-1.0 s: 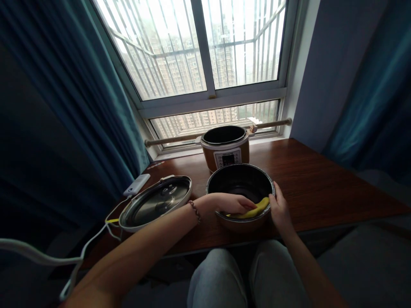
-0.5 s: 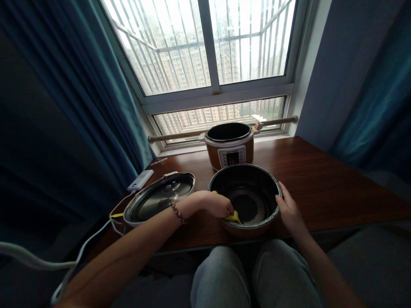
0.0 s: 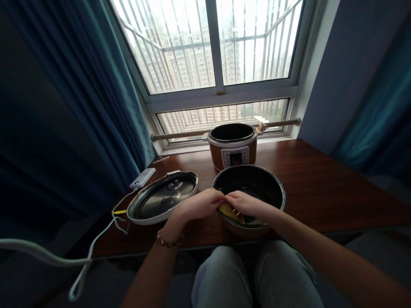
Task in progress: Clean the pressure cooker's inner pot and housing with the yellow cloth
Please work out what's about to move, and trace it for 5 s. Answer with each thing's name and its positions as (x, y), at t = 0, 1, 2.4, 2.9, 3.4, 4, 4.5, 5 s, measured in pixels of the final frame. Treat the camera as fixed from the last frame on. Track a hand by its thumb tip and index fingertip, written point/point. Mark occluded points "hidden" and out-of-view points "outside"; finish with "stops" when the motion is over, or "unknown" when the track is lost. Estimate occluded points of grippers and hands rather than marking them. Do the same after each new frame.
yellow cloth with black trim: (230, 212) (244, 175) hidden hidden (263, 216) (252, 209) (251, 213) (250, 188)
left hand: (223, 199)/(229, 203) (215, 191)/(217, 181) (214, 191)/(216, 182) (214, 192)/(216, 182) (214, 191)/(216, 183) (241, 193)/(245, 187) (241, 227)/(240, 232) (238, 196)/(248, 196)
right hand: (225, 197)/(225, 207) (245, 188)/(244, 187) unknown

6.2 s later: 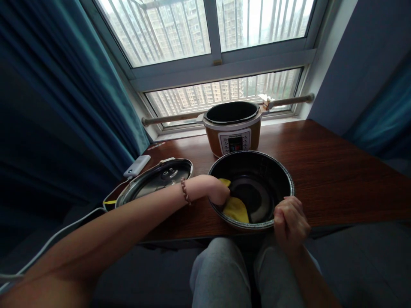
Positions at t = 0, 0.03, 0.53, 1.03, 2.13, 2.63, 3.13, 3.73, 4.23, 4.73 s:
yellow cloth with black trim: (231, 181) (230, 180) (224, 164) (212, 204) (283, 212) (231, 159) (264, 186) (284, 204) (284, 196) (295, 201)
right hand: (279, 212)/(276, 219) (279, 212)/(276, 219) (279, 213)/(276, 220) (278, 213)/(275, 221) (271, 212)/(291, 214) (240, 170)/(237, 176) (254, 191)/(256, 190) (268, 200)/(276, 204) (288, 185)/(294, 184) (287, 191)/(304, 179)

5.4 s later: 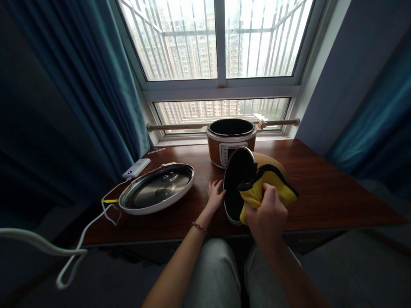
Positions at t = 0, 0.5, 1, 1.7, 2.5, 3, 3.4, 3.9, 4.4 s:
yellow cloth with black trim: (266, 191) (245, 191) (243, 191) (262, 192) (264, 177) (267, 186) (267, 194) (261, 187) (257, 187)
gold inner pot with black interior: (253, 184) (250, 184) (249, 182) (248, 185) (251, 186) (253, 193) (254, 195) (252, 187) (251, 186)
right hand: (250, 195)/(258, 186) (227, 202)/(231, 193) (229, 200)/(234, 187) (261, 202)/(265, 181) (261, 185)/(258, 163) (271, 187)/(280, 172) (270, 198)/(282, 178) (266, 192)/(274, 173) (251, 195)/(252, 175)

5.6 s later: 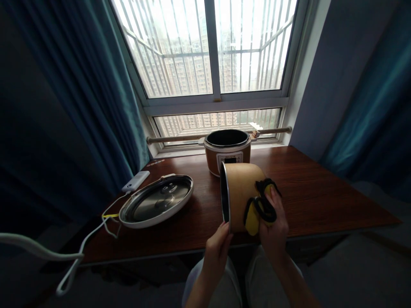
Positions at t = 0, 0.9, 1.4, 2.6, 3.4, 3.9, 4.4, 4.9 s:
yellow cloth with black trim: (261, 206) (261, 204) (241, 196) (265, 186) (250, 161) (237, 161) (235, 160) (246, 160)
gold inner pot with black interior: (245, 198) (243, 197) (245, 197) (247, 206) (232, 197) (233, 198) (236, 195) (237, 193)
left hand: (230, 237)/(234, 223) (230, 239)/(234, 225) (228, 238)/(233, 224) (218, 227)/(208, 217) (246, 241)/(248, 251) (255, 233)/(257, 243) (259, 224)/(261, 234) (261, 220)/(263, 228)
right hand: (263, 212)/(266, 194) (265, 209)/(265, 192) (237, 206)/(230, 188) (275, 200)/(258, 179) (255, 167)/(255, 163) (244, 165)/(242, 163) (242, 164)/(240, 161) (254, 167)/(246, 160)

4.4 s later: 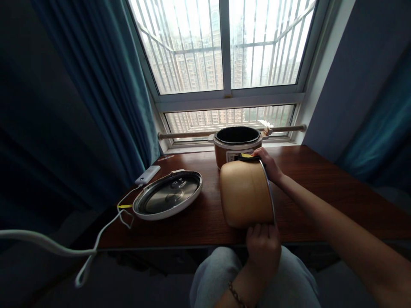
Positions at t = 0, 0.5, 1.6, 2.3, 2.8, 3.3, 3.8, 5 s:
yellow cloth with black trim: (247, 157) (259, 158) (244, 182) (232, 182) (243, 185) (231, 207) (230, 214) (223, 210)
left hand: (272, 225)/(273, 236) (273, 221)/(275, 230) (242, 193)/(246, 183) (244, 173)/(241, 162) (261, 200)/(260, 180) (231, 211)/(220, 197) (228, 215)/(219, 205) (229, 212)/(220, 203)
right hand: (255, 162)/(253, 158) (267, 166)/(259, 158) (236, 194)/(241, 167) (267, 198)/(259, 198) (265, 197)/(257, 196) (264, 195)/(255, 191) (266, 216)/(258, 209) (265, 190)/(256, 190)

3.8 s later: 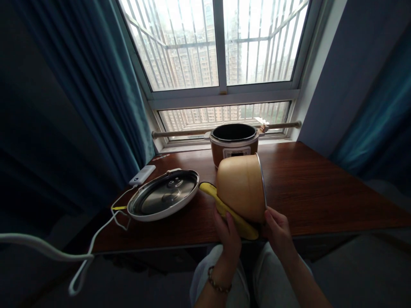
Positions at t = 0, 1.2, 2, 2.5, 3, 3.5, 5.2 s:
yellow cloth with black trim: (228, 211) (221, 208) (224, 208) (219, 201) (224, 203) (245, 211) (221, 209)
gold inner pot with black interior: (241, 188) (241, 186) (245, 182) (244, 182) (247, 180) (247, 184) (247, 184)
left hand: (225, 213)/(216, 203) (227, 210)/(217, 201) (244, 214)/(238, 209) (234, 208)/(228, 199) (231, 208)/(223, 201) (260, 227)/(260, 216) (236, 215)/(227, 206)
right hand: (264, 212)/(255, 206) (263, 187)/(253, 187) (270, 207)/(263, 202) (266, 192)/(259, 189) (267, 202)/(261, 197) (267, 206)/(260, 203) (270, 202)/(266, 196)

